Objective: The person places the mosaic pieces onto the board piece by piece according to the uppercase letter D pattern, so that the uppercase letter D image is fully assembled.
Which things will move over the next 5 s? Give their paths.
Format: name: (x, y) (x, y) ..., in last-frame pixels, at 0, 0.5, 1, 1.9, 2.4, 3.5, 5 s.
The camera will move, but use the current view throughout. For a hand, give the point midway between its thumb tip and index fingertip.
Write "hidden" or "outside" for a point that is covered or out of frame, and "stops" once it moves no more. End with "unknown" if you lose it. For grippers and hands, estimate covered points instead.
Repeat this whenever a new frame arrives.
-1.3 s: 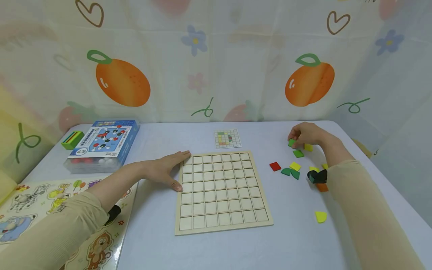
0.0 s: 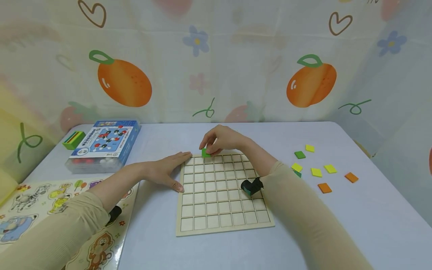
light green square tile: (205, 153) (198, 166) stops
right hand: (200, 150) (193, 163) (194, 166) (195, 165) (220, 150) (293, 148) (293, 155)

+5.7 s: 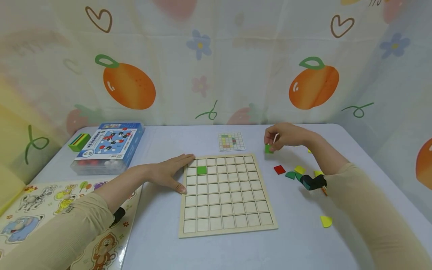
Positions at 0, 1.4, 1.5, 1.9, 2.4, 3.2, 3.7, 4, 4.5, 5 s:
light green square tile: (268, 149) (212, 169) stops
right hand: (265, 148) (207, 166) (207, 167) (207, 167) (206, 168) (218, 150) (253, 136) (271, 133) (292, 138) (304, 149)

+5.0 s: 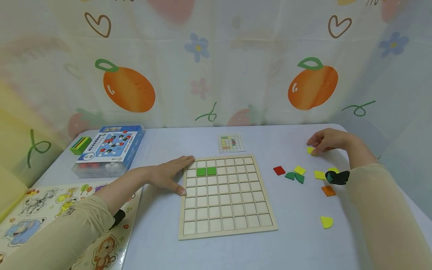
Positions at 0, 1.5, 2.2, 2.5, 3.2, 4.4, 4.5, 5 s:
yellow square tile: (311, 151) (283, 140) (233, 156) (223, 165) (221, 170) stops
right hand: (303, 150) (278, 140) (229, 155) (219, 164) (215, 168) (214, 167) (216, 165) (240, 152)

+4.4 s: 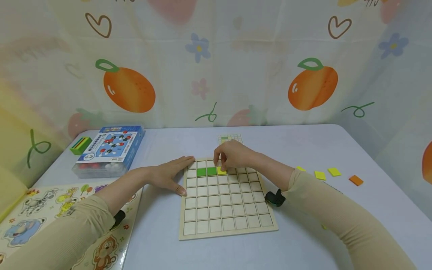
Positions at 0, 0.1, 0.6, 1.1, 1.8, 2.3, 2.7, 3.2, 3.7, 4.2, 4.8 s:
dark green quarter-circle tile: (290, 176) (290, 176) (290, 176) (290, 176) (290, 176) (290, 176) (290, 176) (290, 176) (288, 174) (261, 163) (236, 162)
right hand: (215, 167) (216, 165) (240, 152) (265, 153) (285, 163) (289, 167) (289, 169) (285, 175) (283, 174) (256, 167) (231, 165)

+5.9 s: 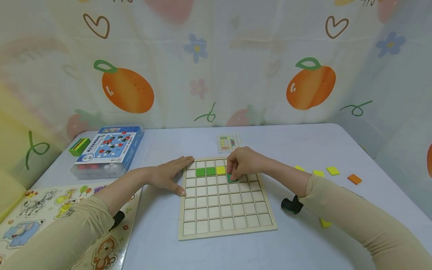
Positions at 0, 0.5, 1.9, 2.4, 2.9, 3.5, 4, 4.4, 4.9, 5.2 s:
red square tile: (278, 170) (278, 170) (278, 170) (278, 170) (278, 170) (275, 169) (270, 167) (262, 170) (247, 176) (240, 182)
right hand: (226, 177) (226, 177) (264, 164) (272, 169) (274, 170) (273, 168) (265, 167) (254, 168) (241, 173) (236, 178)

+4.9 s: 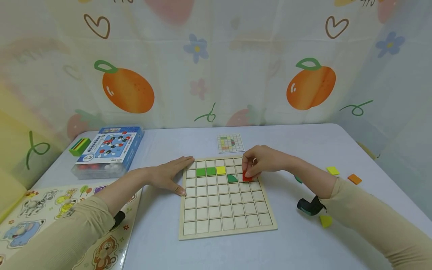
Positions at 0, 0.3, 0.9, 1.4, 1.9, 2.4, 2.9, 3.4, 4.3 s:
red square tile: (247, 176) (240, 182) (234, 186) stops
right hand: (241, 173) (236, 178) (229, 183) (228, 186) (230, 179) (251, 162) (279, 167) (293, 177) (290, 177)

